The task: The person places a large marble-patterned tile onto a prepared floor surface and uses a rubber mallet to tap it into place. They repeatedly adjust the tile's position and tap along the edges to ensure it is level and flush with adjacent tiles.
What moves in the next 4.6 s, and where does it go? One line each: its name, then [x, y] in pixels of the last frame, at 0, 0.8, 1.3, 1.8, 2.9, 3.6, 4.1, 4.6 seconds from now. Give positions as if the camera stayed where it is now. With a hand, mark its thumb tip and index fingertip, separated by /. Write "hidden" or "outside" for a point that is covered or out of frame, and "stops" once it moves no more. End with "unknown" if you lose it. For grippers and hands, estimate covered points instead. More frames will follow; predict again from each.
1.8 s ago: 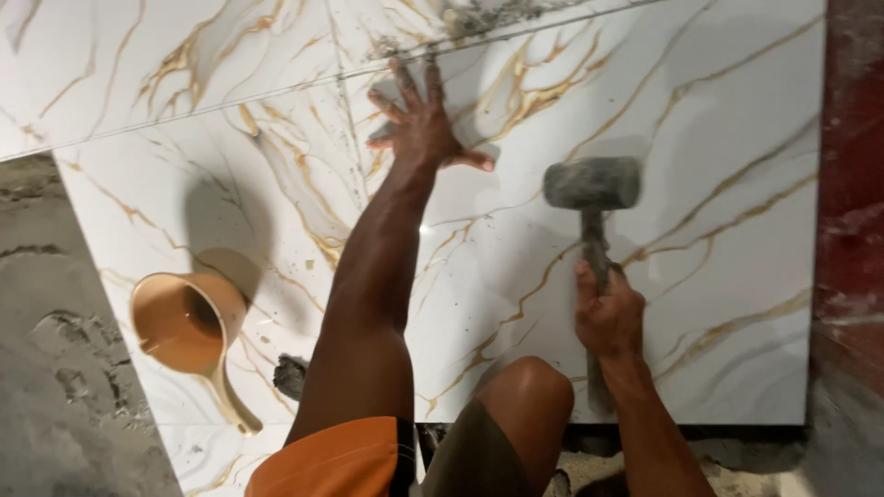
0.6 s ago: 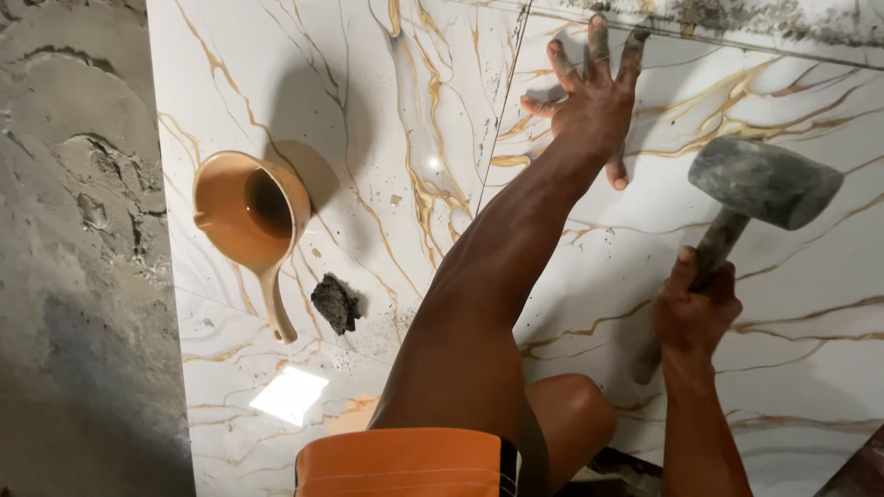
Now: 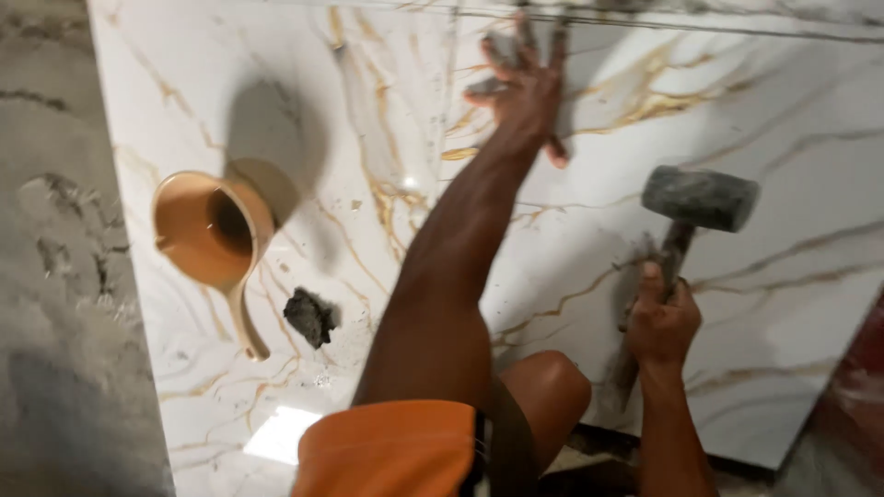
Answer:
rubber mallet: [682, 235] [799, 235] [806, 241] [828, 234] [824, 321] [815, 297] [824, 261] [865, 204]
left hand: [566, 166]/[562, 22] [711, 200]/[742, 55] [718, 200]/[747, 47] [713, 196]/[741, 46] [701, 301]/[786, 205] [711, 285]/[787, 207] [710, 302]/[796, 204] [708, 273]/[790, 200]
right hand: [656, 266]/[647, 293] [758, 269]/[744, 288] [765, 275]/[754, 291] [775, 262]/[767, 286] [784, 354]/[763, 371] [782, 326]/[764, 346] [814, 292]/[794, 313] [834, 247]/[816, 266]

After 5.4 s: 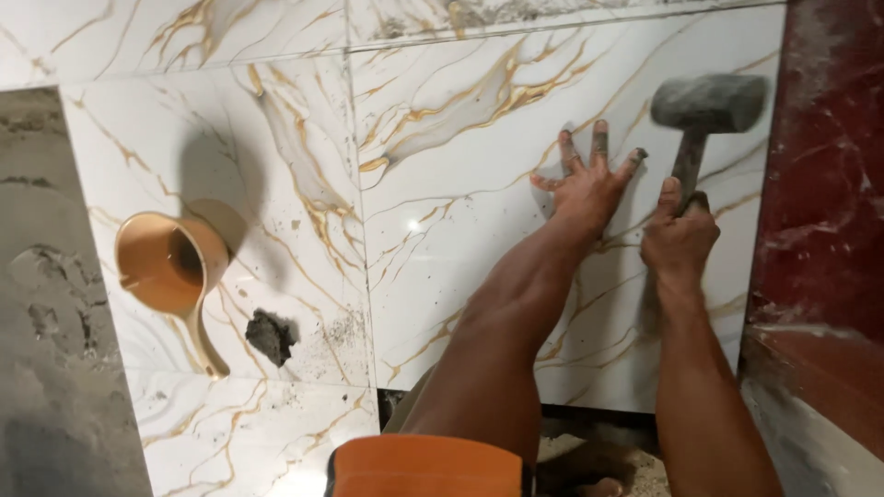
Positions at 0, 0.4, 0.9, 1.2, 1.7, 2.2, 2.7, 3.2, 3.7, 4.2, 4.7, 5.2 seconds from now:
rubber mallet: [693, 144] [659, 228] [526, 257] [496, 261] [480, 264] [491, 263] [497, 273] [514, 275] [512, 284] [516, 288] [512, 220] [511, 227]
left hand: [606, 207]/[642, 156] [512, 281]/[517, 214] [449, 335]/[411, 269] [448, 329]/[416, 268] [411, 336]/[402, 266] [410, 328]/[404, 263] [434, 334]/[408, 265] [444, 326]/[413, 265] [445, 325]/[415, 263] [440, 327]/[407, 264] [438, 271]/[405, 220] [442, 267]/[415, 221]
right hand: [678, 177]/[678, 207] [633, 260]/[627, 287] [521, 277]/[546, 298] [503, 284]/[534, 296] [490, 292]/[521, 299] [501, 291]/[530, 297] [494, 293]/[525, 303] [507, 294]/[536, 308] [520, 308]/[549, 317] [519, 314]/[551, 326] [517, 263]/[532, 281] [512, 259]/[536, 275]

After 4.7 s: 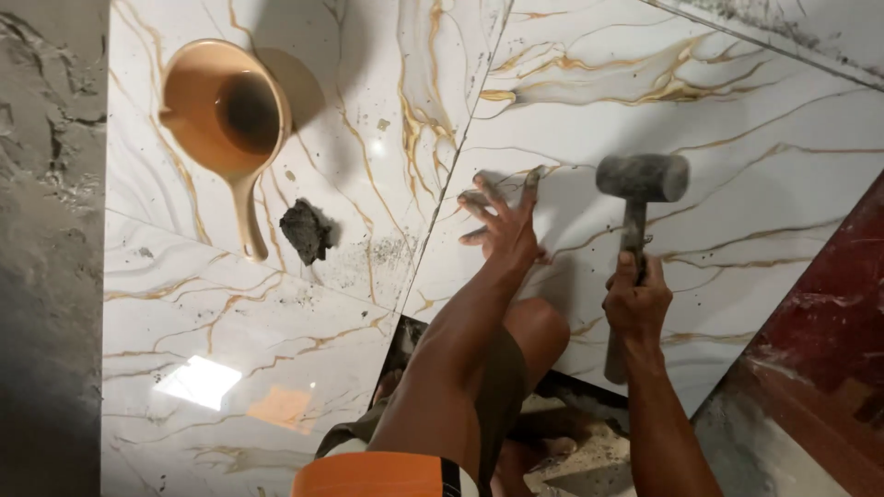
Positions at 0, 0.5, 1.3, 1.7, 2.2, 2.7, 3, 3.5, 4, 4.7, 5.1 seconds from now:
rubber mallet: [635, 213] [619, 216] [631, 182] [639, 195] [634, 166] [627, 166] [626, 152] [622, 135] [629, 129] [621, 125] [630, 130]
left hand: [542, 234]/[532, 173] [547, 231]/[538, 176] [590, 197]/[546, 138] [593, 192]/[542, 133] [605, 187]/[548, 124] [608, 186]/[549, 123] [610, 182]/[549, 121] [613, 161]/[553, 115] [616, 156]/[551, 111] stops
right hand: [625, 254]/[627, 274] [611, 247]/[622, 268] [628, 214]/[641, 237] [629, 207]/[645, 230] [629, 190]/[642, 211] [627, 188]/[642, 211] [622, 181]/[637, 204] [621, 168]/[636, 193] [631, 161]/[645, 185] [620, 148]/[641, 176] [627, 152]/[646, 178]

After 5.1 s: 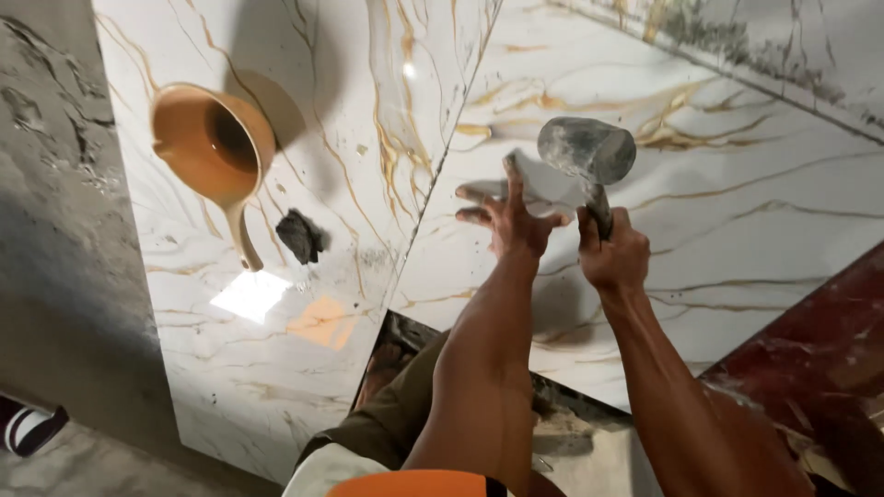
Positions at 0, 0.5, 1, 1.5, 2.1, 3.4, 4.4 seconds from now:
rubber mallet: [594, 191] [607, 210] [606, 215] [611, 237] [627, 265] [620, 248] [599, 252]
left hand: [567, 226]/[509, 169] [563, 236]/[509, 175] [556, 235]/[504, 179] [565, 241]/[508, 180] [561, 254]/[502, 189] [545, 95]/[458, 45] [433, 322]/[378, 294]
right hand: [584, 218]/[606, 239] [597, 230]/[613, 251] [596, 237]/[609, 261] [602, 258]/[612, 280] [608, 276]/[608, 298] [580, 268]/[586, 266] [569, 272]/[576, 269]

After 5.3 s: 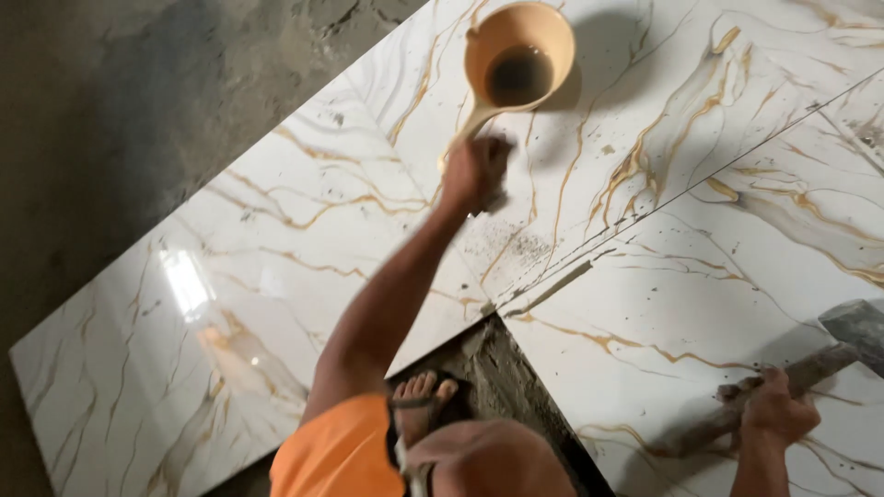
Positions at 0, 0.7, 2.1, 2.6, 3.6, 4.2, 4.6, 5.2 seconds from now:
rubber mallet: [833, 358] [840, 361] [845, 369] [845, 374] [815, 363] [789, 329] [811, 312] [793, 320]
small blue sponge: hidden hidden hidden [778, 30] outside outside outside outside
left hand: [512, 149]/[501, 149] [556, 43]/[541, 63] [535, 48]/[536, 47] [752, 60]/[786, 18] outside outside outside outside
right hand: [774, 363]/[769, 375] [776, 366]/[771, 386] [790, 373]/[777, 393] [795, 379]/[774, 394] [773, 371]/[757, 386] [753, 422]/[750, 419] [743, 391]/[734, 386] [710, 374]/[696, 372]

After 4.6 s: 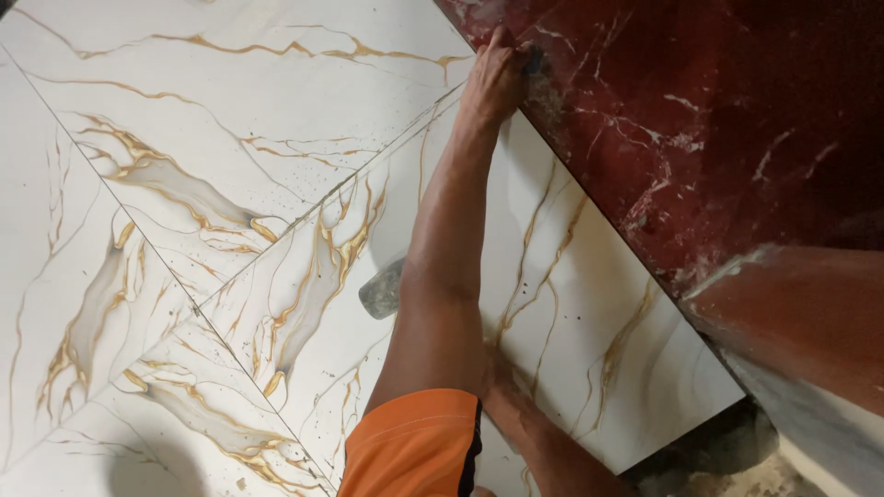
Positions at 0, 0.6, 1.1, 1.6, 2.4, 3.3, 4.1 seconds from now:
rubber mallet: [387, 293] [402, 288] [411, 298] [402, 324] [430, 304] [438, 299] [434, 298]
small blue sponge: [530, 61] [577, 130] [632, 211] [484, 290] [211, 435] outside outside
left hand: [517, 65]/[528, 63] [573, 149]/[577, 144] [625, 238]/[618, 226] [654, 327]/[659, 323] [202, 458]/[220, 407] outside outside
right hand: [468, 351]/[466, 356] [460, 364]/[463, 369] [435, 363]/[451, 359] [420, 374]/[440, 366] [444, 354]/[459, 350] [450, 345]/[464, 342] [447, 349]/[461, 336]

